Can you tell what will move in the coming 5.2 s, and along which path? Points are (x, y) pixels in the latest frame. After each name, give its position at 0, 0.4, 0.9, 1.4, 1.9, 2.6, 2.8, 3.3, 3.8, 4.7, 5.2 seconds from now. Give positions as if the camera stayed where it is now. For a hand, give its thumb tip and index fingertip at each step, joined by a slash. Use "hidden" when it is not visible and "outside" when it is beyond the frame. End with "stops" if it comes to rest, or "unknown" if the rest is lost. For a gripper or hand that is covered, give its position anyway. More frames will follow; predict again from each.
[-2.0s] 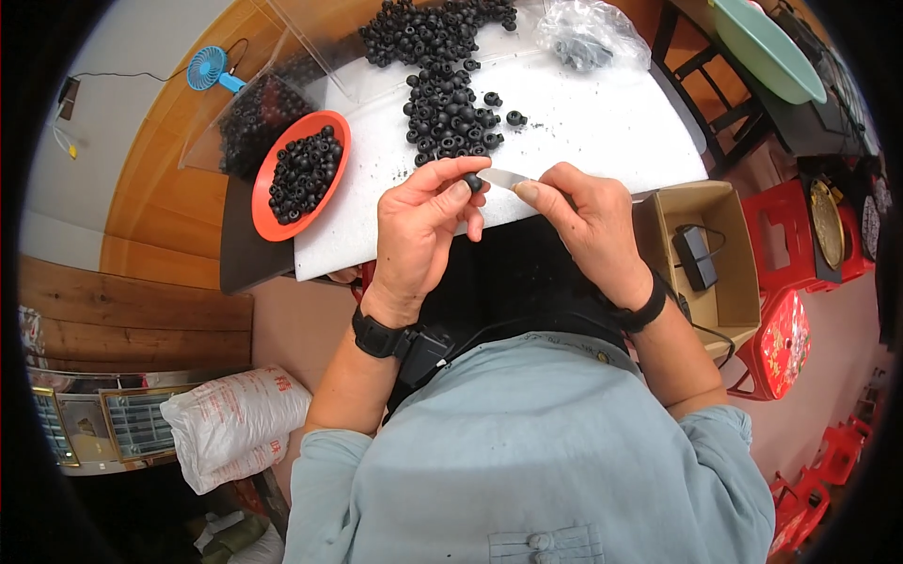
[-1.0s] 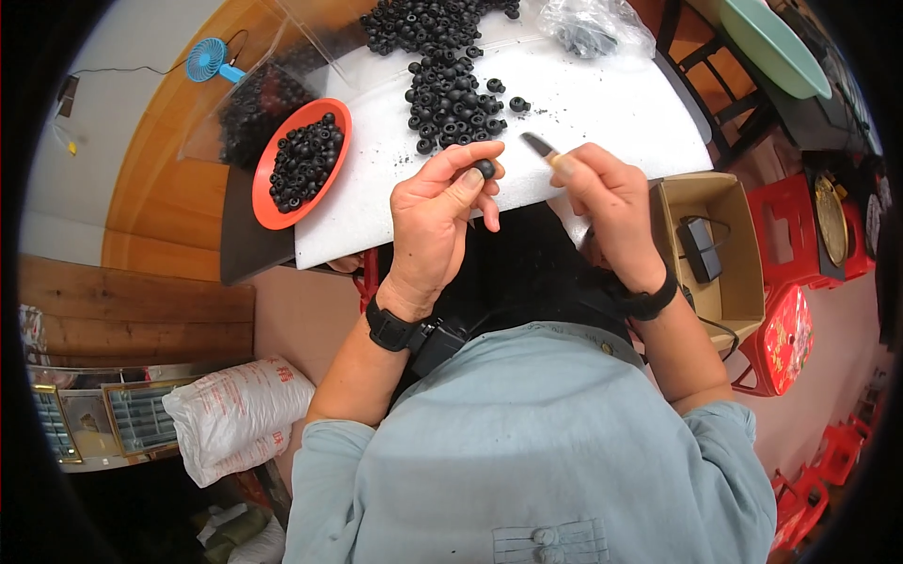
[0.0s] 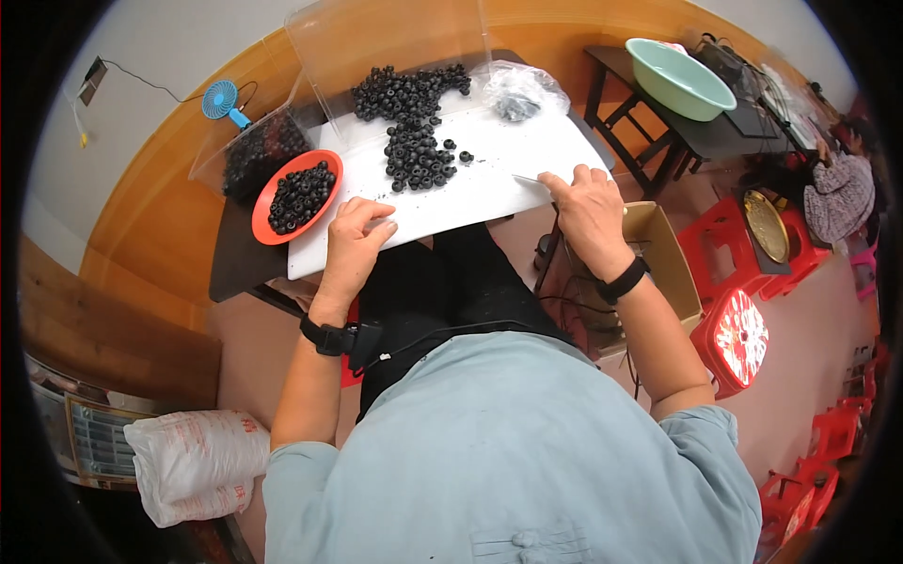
small knife: (538, 182) (546, 159) (530, 157) (529, 170) (525, 173) (443, 184) (449, 168) (479, 179) (465, 183) (461, 193) (460, 193)
round black rubber cap: hidden hidden hidden hidden (403, 210) (396, 208) (399, 201) (404, 192) (423, 185) (427, 191) (428, 192)
left hand: (392, 227)/(395, 212) (394, 241)/(397, 223) (438, 177)/(441, 168) (454, 160)/(459, 152) (396, 225)/(389, 202) (397, 215)/(394, 203) (398, 205)/(393, 197) (405, 198)/(407, 186) (417, 185)/(432, 172) (426, 193)/(439, 175) (426, 192)/(441, 177)
right hand: (569, 194)/(549, 175) (552, 174)/(551, 159) (531, 164)/(524, 169) (536, 177)/(524, 178) (529, 180)/(522, 179) (452, 184)/(461, 178) (459, 173)/(467, 167) (485, 179)/(497, 178) (470, 180)/(486, 197) (465, 189)/(486, 206) (464, 194)/(488, 210)

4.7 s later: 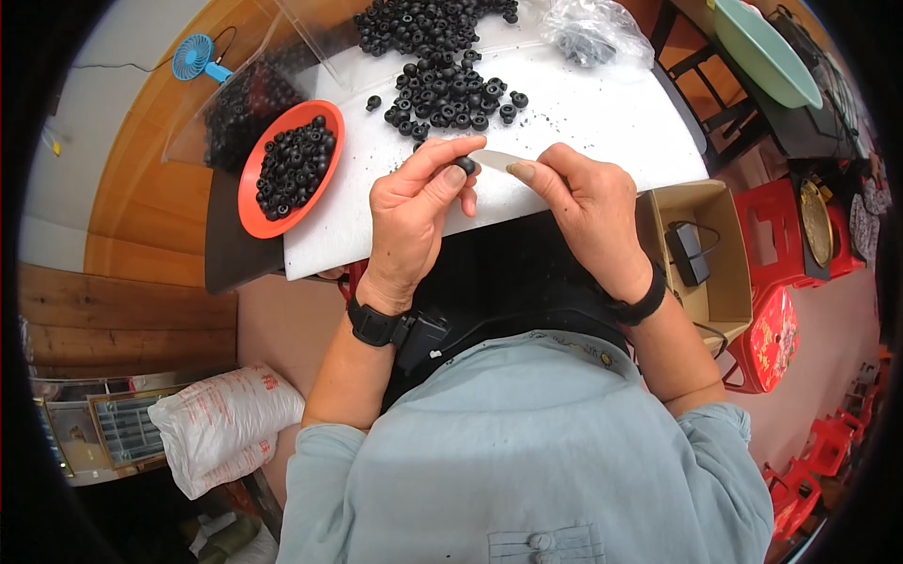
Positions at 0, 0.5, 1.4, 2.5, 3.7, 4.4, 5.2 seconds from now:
small knife: (511, 165) (508, 165) (608, 123) (590, 133) (588, 143) (477, 187) (511, 147)
round black rubber cap: hidden hidden hidden hidden (412, 160) (404, 154) (448, 156)
left hand: (461, 167)/(480, 140) (462, 165)/(484, 144) (313, 146)/(314, 123) (479, 129)/(443, 84) (425, 162)/(424, 152) (402, 157)/(406, 139) (438, 157)/(462, 131)
right hand: (518, 163)/(543, 183) (515, 168)/(545, 189) (608, 123)/(605, 148) (597, 133)/(599, 161) (594, 143)/(603, 167) (490, 182)/(515, 174) (521, 147)/(541, 163)

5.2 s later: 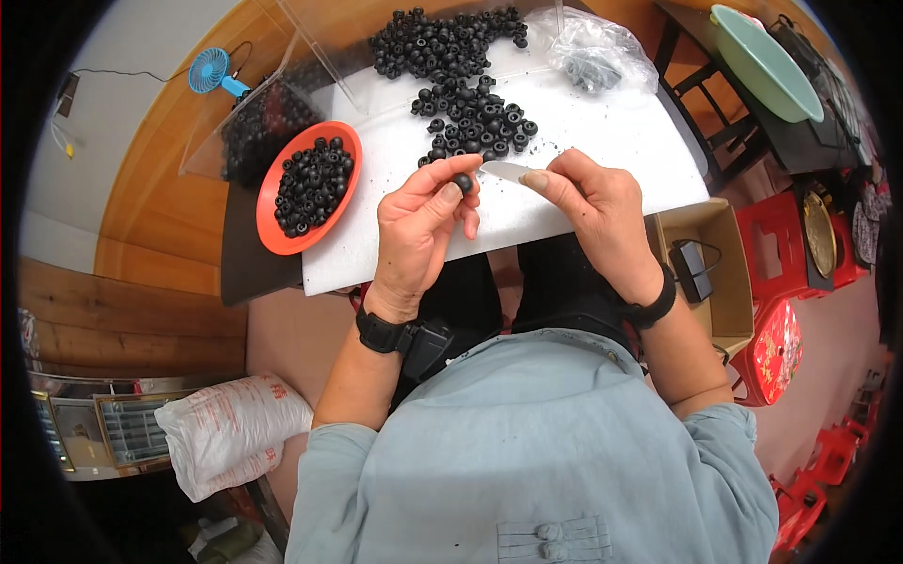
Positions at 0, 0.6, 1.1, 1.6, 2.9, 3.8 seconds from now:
small knife: (521, 175) (508, 182) (508, 184) (503, 193) (511, 190) (561, 177)
left hand: (453, 185)/(474, 159) (458, 186)/(478, 159) (463, 187)/(485, 162) (467, 186)/(485, 165) (470, 194)/(488, 169) (304, 175)/(307, 152)
right hand: (530, 176)/(549, 190) (509, 185)/(543, 199) (510, 189)/(547, 205) (508, 195)/(545, 207) (512, 195)/(549, 211) (563, 179)/(574, 194)

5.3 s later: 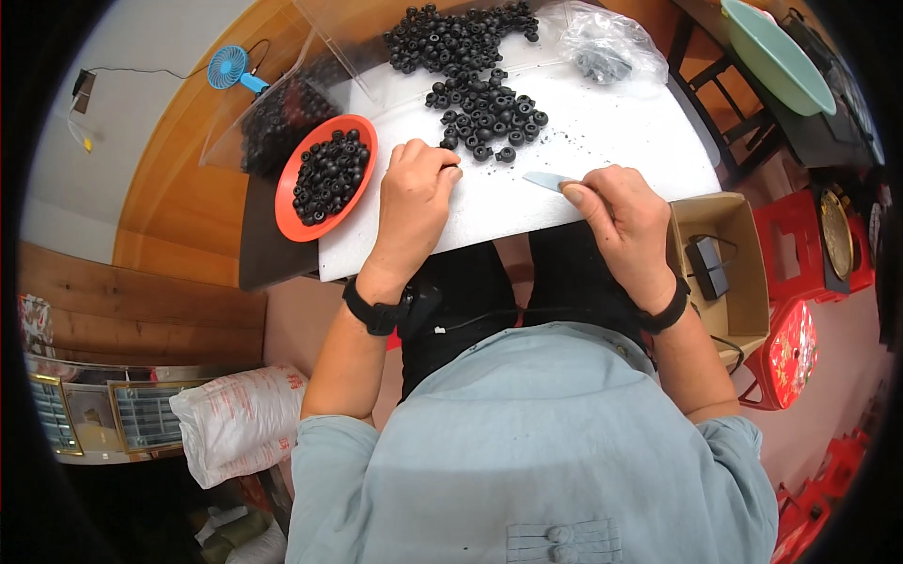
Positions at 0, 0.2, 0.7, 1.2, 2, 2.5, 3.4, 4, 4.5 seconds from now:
small knife: (560, 185) (543, 181) (532, 175) (528, 172) (523, 179) (524, 179) (524, 180) (544, 172) (550, 180)
round black rubber cap: (451, 168) (463, 170) (485, 173) (479, 177) (483, 182) (483, 182) (487, 182) (488, 182) (425, 171)
left hand: (452, 172)/(452, 161) (459, 171)/(470, 158) (469, 166)/(499, 153) (469, 177)/(490, 150) (471, 183)/(495, 160) (470, 183)/(493, 157) (476, 183)/(497, 158) (479, 184)/(497, 162) (413, 174)/(424, 149)
right hand: (569, 187)/(588, 195) (553, 184)/(575, 193) (539, 177)/(566, 191) (537, 175)/(562, 191) (528, 181)/(560, 199) (528, 181)/(559, 199) (529, 182)/(559, 200) (544, 178)/(559, 196) (552, 182)/(567, 199)

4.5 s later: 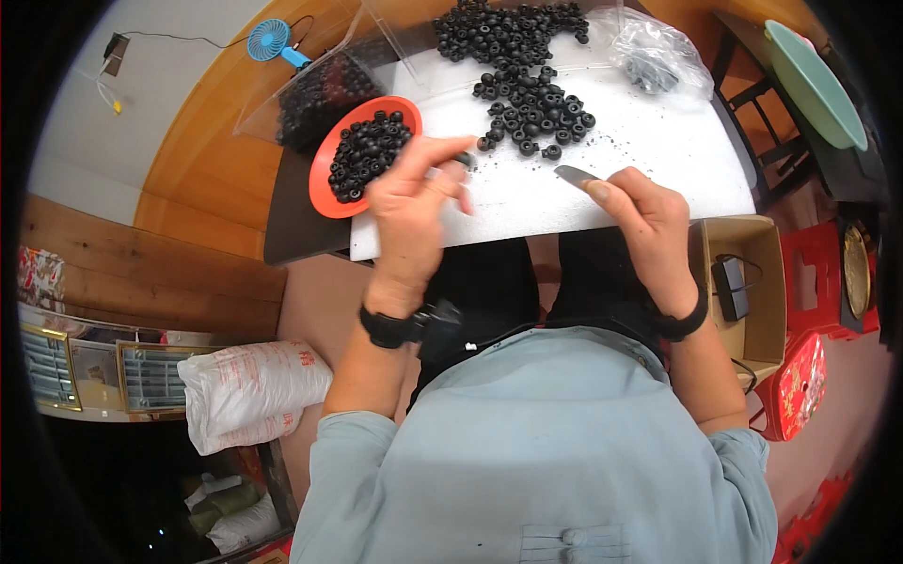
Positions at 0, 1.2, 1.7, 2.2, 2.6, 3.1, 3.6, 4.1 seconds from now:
small knife: (587, 182) (607, 176) (548, 182) (562, 173) (562, 174) (559, 175) (555, 177) (566, 173)
round black rubber cap: (552, 151) (510, 168) (476, 168) (514, 171) (524, 174) stops
left hand: (452, 163)/(465, 138) (503, 177)/(512, 162) (473, 170)/(481, 150) (507, 171)/(527, 152) (515, 176)/(535, 153) stops
right hand: (590, 184)/(603, 202) (612, 180)/(606, 200) (560, 186)/(577, 183) (570, 171)/(592, 190) (568, 172)/(593, 197) (566, 172)/(592, 196) (563, 174)/(593, 199) (574, 170)/(601, 203)

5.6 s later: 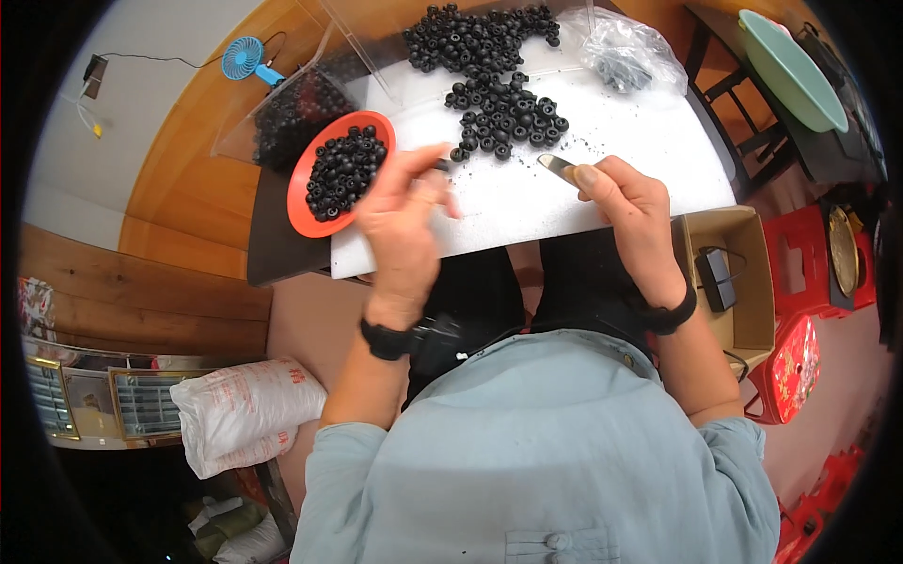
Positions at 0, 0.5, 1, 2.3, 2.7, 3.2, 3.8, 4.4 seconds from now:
small knife: (569, 173) (602, 160) (604, 163) (604, 165) (596, 170) (553, 181) (545, 178) (546, 184)
round black rubber cap: hidden hidden hidden (463, 190) (480, 184) (500, 177) (502, 181) (507, 184)
left hand: (440, 177)/(444, 148) (504, 125)/(475, 75) (527, 131)/(504, 101) (454, 202)/(457, 189) (464, 188)/(468, 179) (487, 173)/(507, 156) (491, 179)/(513, 156) (499, 187)/(518, 162)
right hand: (582, 172)/(578, 194) (612, 161)/(590, 176) (615, 161)/(593, 182) (613, 166)/(590, 175) (606, 167)/(587, 181) (562, 184)/(584, 194) (554, 178)/(576, 201) (554, 184)/(579, 208)

